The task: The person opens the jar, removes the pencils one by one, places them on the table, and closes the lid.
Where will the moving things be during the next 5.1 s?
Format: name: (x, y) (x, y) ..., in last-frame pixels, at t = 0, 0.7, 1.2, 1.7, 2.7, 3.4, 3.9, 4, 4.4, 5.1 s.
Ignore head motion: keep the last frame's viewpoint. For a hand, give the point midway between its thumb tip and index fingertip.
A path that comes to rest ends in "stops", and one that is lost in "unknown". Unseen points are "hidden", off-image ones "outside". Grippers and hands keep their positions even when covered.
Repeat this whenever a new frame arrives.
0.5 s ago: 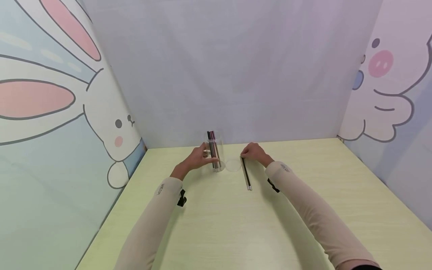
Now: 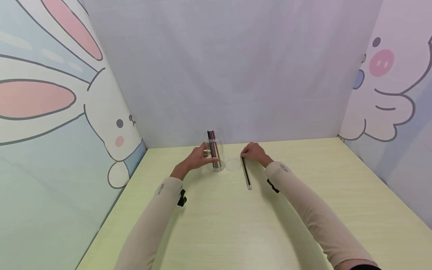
right hand: (242, 156) (243, 154) (241, 147) (238, 140) (225, 127) (214, 128) (209, 131) stops

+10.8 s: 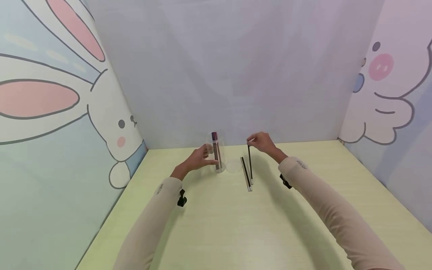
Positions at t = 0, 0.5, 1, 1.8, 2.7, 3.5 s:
black pencil: (250, 163) (250, 167) (250, 171) stops
right hand: (248, 142) (249, 148) (247, 154) (244, 158) (245, 155) (245, 142)

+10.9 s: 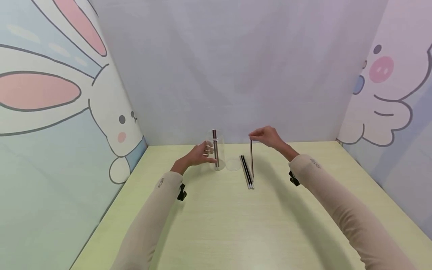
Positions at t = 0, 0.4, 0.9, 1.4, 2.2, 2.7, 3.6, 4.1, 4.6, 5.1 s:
pink pencil: (252, 158) (252, 162) (252, 169) stops
right hand: (251, 137) (250, 141) (248, 151) (249, 154) (246, 157) (245, 155) (242, 143) (233, 133) (224, 127) (214, 129)

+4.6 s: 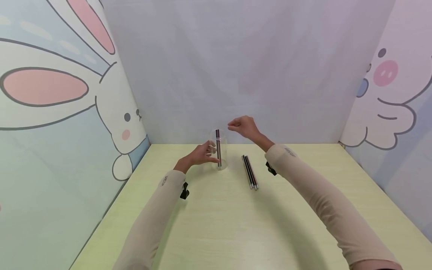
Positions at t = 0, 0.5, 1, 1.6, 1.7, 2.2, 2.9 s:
dark red pencil: (219, 148) (219, 148) (219, 148) (220, 148) (220, 147) (222, 142) (222, 133)
right hand: (228, 126) (218, 129) (217, 131) (218, 132) (217, 131) (218, 124) (218, 111)

